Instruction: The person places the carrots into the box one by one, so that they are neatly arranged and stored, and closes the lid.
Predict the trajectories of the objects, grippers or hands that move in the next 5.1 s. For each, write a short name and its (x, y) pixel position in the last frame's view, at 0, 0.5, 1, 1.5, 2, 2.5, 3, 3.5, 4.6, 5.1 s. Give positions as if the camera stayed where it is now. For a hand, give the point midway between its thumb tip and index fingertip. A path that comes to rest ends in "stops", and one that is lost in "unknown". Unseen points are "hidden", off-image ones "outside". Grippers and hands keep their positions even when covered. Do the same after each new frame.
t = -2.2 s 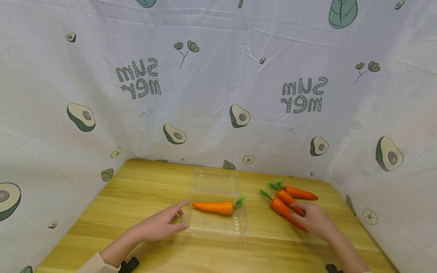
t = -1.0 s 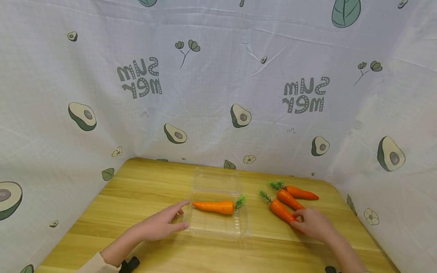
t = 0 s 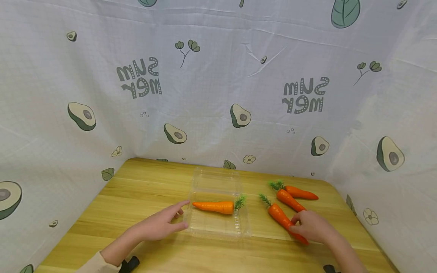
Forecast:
right hand: (299, 231) (297, 234) (295, 236) (292, 237) (291, 238) (289, 236) (287, 231) (287, 221) (285, 214) (286, 214)

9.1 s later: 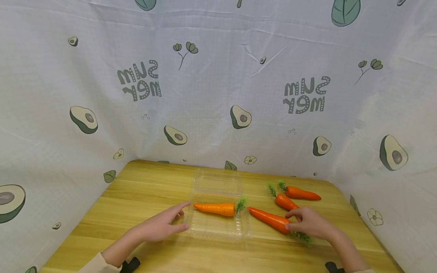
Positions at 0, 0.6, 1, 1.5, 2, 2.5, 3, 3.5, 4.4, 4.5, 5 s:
dark orange toy carrot with green leaves: (273, 221) (273, 220) (273, 221) (273, 220) (273, 220) (274, 220) (274, 218) (274, 214) (275, 208) stops
right hand: (292, 225) (293, 226) (293, 227) (293, 228) (293, 228) (293, 226) (294, 224) (296, 220) (296, 215) stops

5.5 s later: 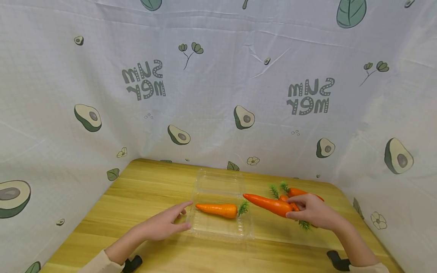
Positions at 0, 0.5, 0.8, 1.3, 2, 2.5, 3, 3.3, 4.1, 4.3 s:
dark orange toy carrot with green leaves: (272, 206) (267, 205) (264, 205) (258, 205) (249, 206) (244, 206) (237, 207) (233, 208) (224, 212) (222, 214)
right hand: (293, 211) (289, 210) (285, 210) (279, 210) (270, 209) (264, 210) (258, 211) (254, 212) (245, 215) (244, 216)

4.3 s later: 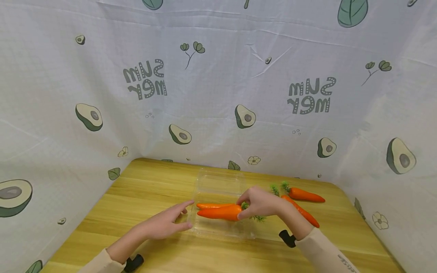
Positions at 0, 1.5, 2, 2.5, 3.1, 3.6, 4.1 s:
right hand: (245, 216) (244, 223) (245, 226) (242, 225) stops

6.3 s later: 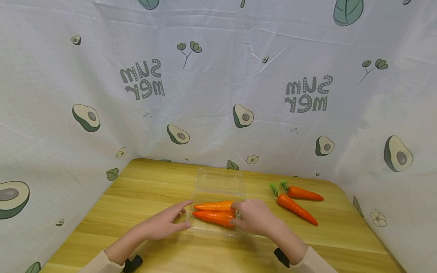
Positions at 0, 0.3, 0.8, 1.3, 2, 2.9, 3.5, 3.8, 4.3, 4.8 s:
right hand: (238, 220) (240, 217) (243, 211) (249, 206) (259, 199) (271, 194) (280, 193) (285, 192) (289, 193) (292, 195)

